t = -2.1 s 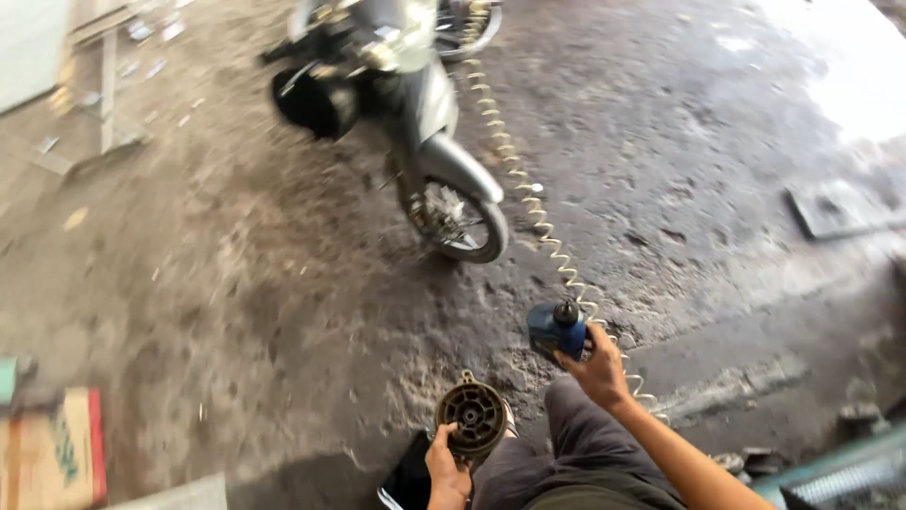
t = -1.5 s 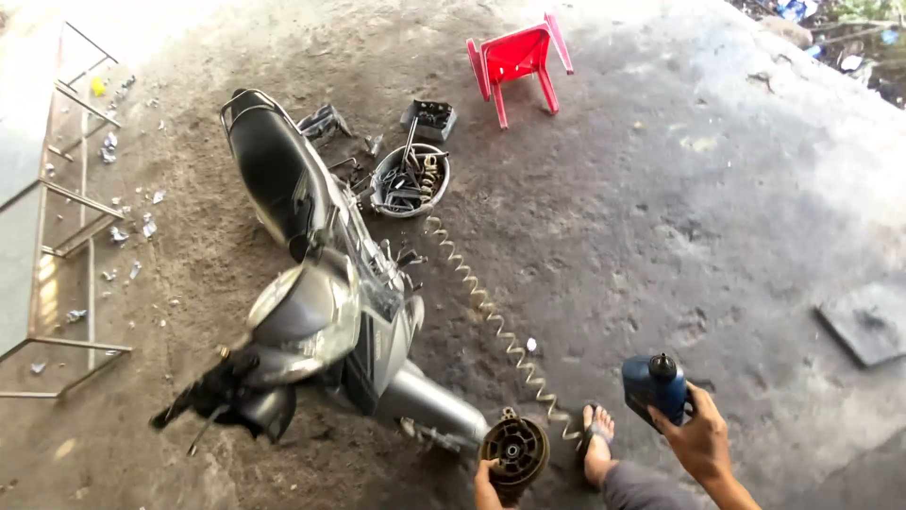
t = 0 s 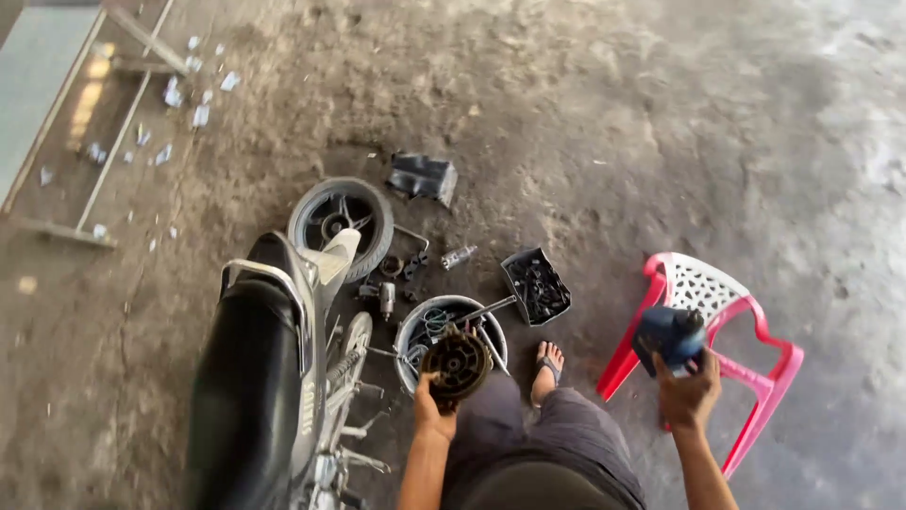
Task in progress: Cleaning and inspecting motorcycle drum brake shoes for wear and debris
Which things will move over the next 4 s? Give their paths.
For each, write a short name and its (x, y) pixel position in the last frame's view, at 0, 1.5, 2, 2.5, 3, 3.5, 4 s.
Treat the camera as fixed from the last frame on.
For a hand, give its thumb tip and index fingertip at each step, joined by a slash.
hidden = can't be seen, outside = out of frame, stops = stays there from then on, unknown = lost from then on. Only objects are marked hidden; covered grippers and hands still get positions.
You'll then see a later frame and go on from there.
round drum brake backing plate: (456, 366) (289, 63) (278, 76) (323, 148) (315, 182) (333, 182) (335, 183)
blue oil bottle: (670, 340) outside (301, 58) (340, 143) (351, 152) stops
low black padded stool: (422, 178) (422, 178) (422, 178) (422, 178) (422, 178) (433, 156) (466, 153)
left hand: (437, 374)/(441, 374) (287, 63)/(285, 79) (275, 71)/(283, 86) (321, 147)/(325, 156) (313, 180)/(318, 190) (332, 181)/(333, 192) (333, 181)/(337, 189)
right hand: (657, 355)/(693, 346) outside (300, 51)/(293, 41) (340, 141)/(333, 131) (365, 169)/(361, 171) (417, 166)/(415, 167) (446, 154)/(446, 151)

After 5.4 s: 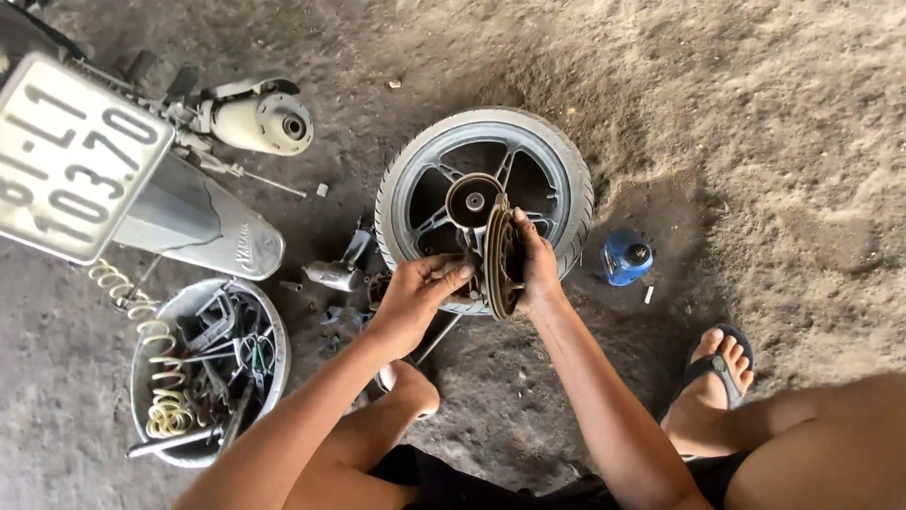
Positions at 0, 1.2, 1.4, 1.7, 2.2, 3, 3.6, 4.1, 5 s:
blue oil bottle: (626, 258) (626, 258) (626, 258) (626, 258) (629, 257) (599, 161) (576, 165) (569, 167) (569, 168)
left hand: (479, 272)/(486, 268) (485, 279)/(481, 270) (485, 272)/(478, 273) (465, 260)/(466, 265) (460, 271)/(459, 271) (455, 265)/(454, 263) (467, 261)/(466, 259) stops
right hand: (507, 207)/(492, 226) (509, 228)/(496, 252) (500, 230)/(487, 257) (541, 235)/(491, 240) (667, 278)/(626, 261) (619, 169)/(601, 174) (580, 178)/(594, 167) (569, 183)/(591, 164) (586, 174)/(594, 172)

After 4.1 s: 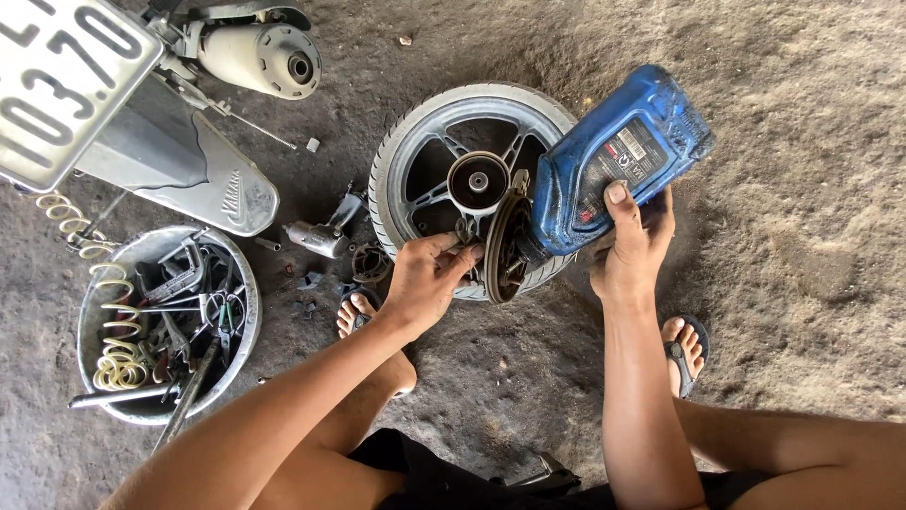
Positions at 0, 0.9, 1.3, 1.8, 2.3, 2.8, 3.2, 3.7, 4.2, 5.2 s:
round drum brake backing plate: (507, 244) (506, 236) (504, 214) (503, 212) (498, 210) (486, 212) (488, 211) (514, 217) (511, 231) (513, 222)
blue oil bottle: (617, 163) (623, 164) (634, 161) (630, 163) (640, 175) (621, 256) stops
left hand: (484, 249)/(481, 247) (479, 247)/(477, 242) (470, 240)/(476, 240) (468, 236)/(471, 250) (464, 234)/(468, 245) (458, 237)/(460, 232) (462, 234)/(461, 222) (491, 235)/(498, 224) (497, 242)/(492, 233) (500, 258)/(494, 244)
right hand: (610, 181)/(633, 163) (628, 174)/(631, 172) (644, 176)/(644, 181) (636, 181)/(638, 189) (667, 175)/(639, 174) (635, 262)/(610, 261) (600, 266)/(575, 263) (535, 201)/(514, 219) (518, 210)/(512, 206) (515, 209)/(495, 214)

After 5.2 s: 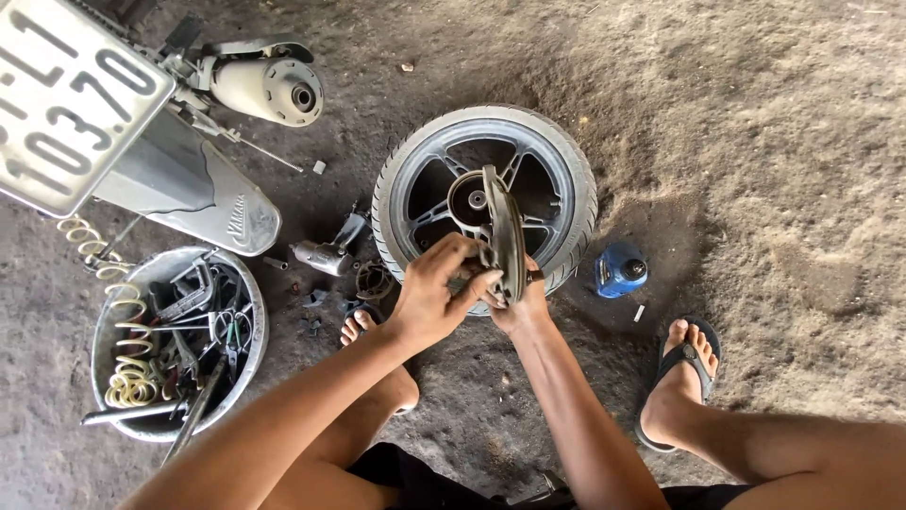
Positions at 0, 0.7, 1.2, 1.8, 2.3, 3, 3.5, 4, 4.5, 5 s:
round drum brake backing plate: (504, 238) (497, 250) (485, 252) (525, 230) (521, 244) (505, 246) (497, 266) (510, 260) (503, 247) (507, 244)
left hand: (491, 272)/(486, 260) (468, 240)/(471, 262) (475, 271)/(480, 295) (488, 299)/(488, 319) (489, 284)/(475, 326) (468, 276)/(474, 297) (477, 269)/(482, 305) (493, 274)/(486, 296) (489, 299)/(487, 268) (486, 269)/(465, 311)
right hand: (507, 225)/(489, 231) (510, 241)/(490, 250) (496, 230)/(484, 246) (539, 209)/(526, 224) (516, 221)/(520, 230) (516, 226)/(508, 231) (504, 242)/(498, 226) (520, 245)/(507, 245) (523, 225)/(491, 261) (519, 231)/(500, 252)

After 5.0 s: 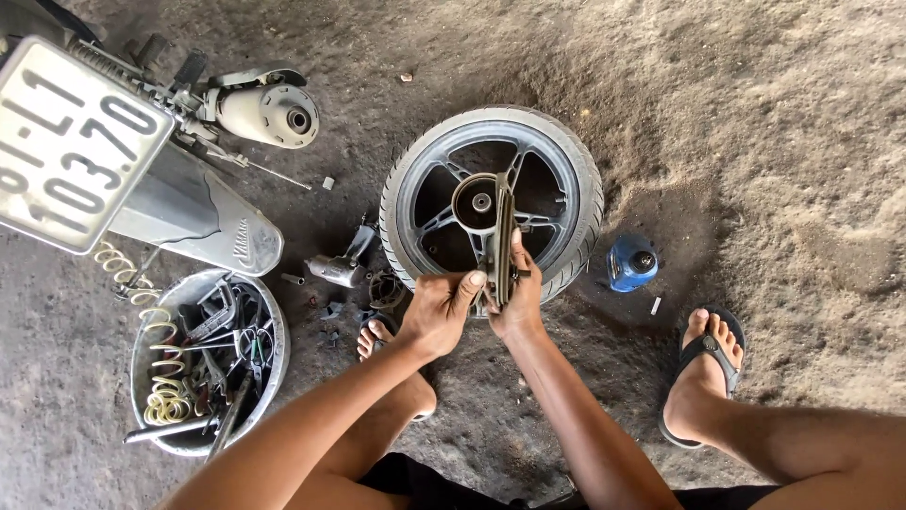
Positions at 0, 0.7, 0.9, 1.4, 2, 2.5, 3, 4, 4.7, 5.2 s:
round drum brake backing plate: (501, 245) (498, 264) (500, 250) (485, 262) (511, 255) (494, 259) (507, 252) (515, 248) (481, 263) (479, 256)
left hand: (480, 272)/(463, 315) (470, 296)/(467, 330) (464, 278)/(468, 315) (477, 284)/(463, 278) (486, 278)/(467, 324) (479, 285)/(471, 288) (472, 277)/(467, 318) (486, 273)/(482, 318) (476, 276)/(462, 270) (467, 277)/(458, 279)
right hand: (513, 232)/(497, 254) (499, 241)/(507, 237) (514, 228)/(512, 235) (511, 255)/(485, 288) (516, 239)/(509, 248) (520, 236)/(495, 271) (520, 239)/(516, 238) (528, 241)/(501, 265) (516, 246)/(485, 271) (492, 265)/(467, 291)

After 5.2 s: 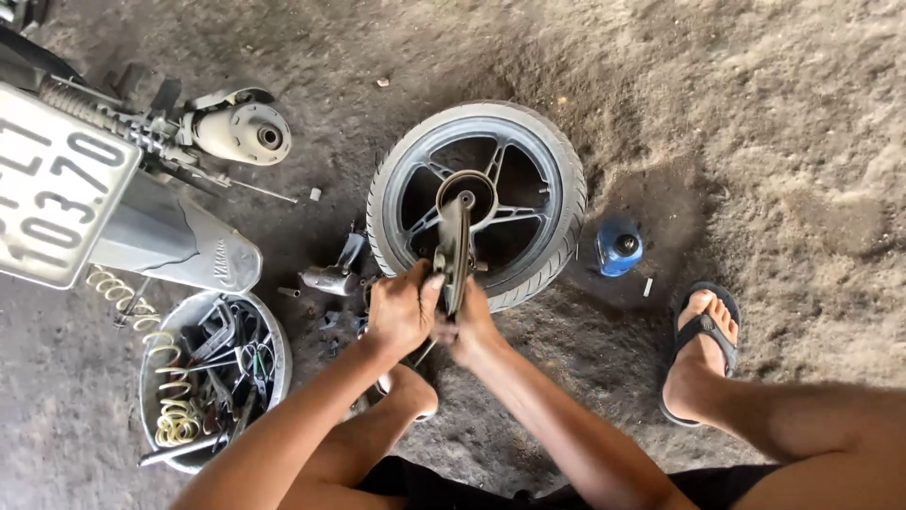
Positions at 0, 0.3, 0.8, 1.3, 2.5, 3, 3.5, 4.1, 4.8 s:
round drum brake backing plate: (454, 256) (477, 238) (464, 226) (488, 226) (467, 260) (475, 277) (477, 246) (501, 251) (465, 264)
left hand: (442, 279)/(436, 282) (435, 265)/(437, 310) (415, 255)/(436, 294) (402, 227)/(427, 270) (415, 212)/(433, 270) (445, 271)/(458, 307) (443, 259)/(461, 266) (474, 249)/(464, 303) (433, 256)/(429, 264)
right hand: (469, 265)/(446, 293) (481, 222)/(467, 244) (500, 190)/(493, 217) (511, 203)/(510, 208) (473, 230)/(470, 215) (475, 233)/(471, 224) (495, 216)/(471, 227) (515, 218)/(501, 214) (475, 236)/(461, 243)

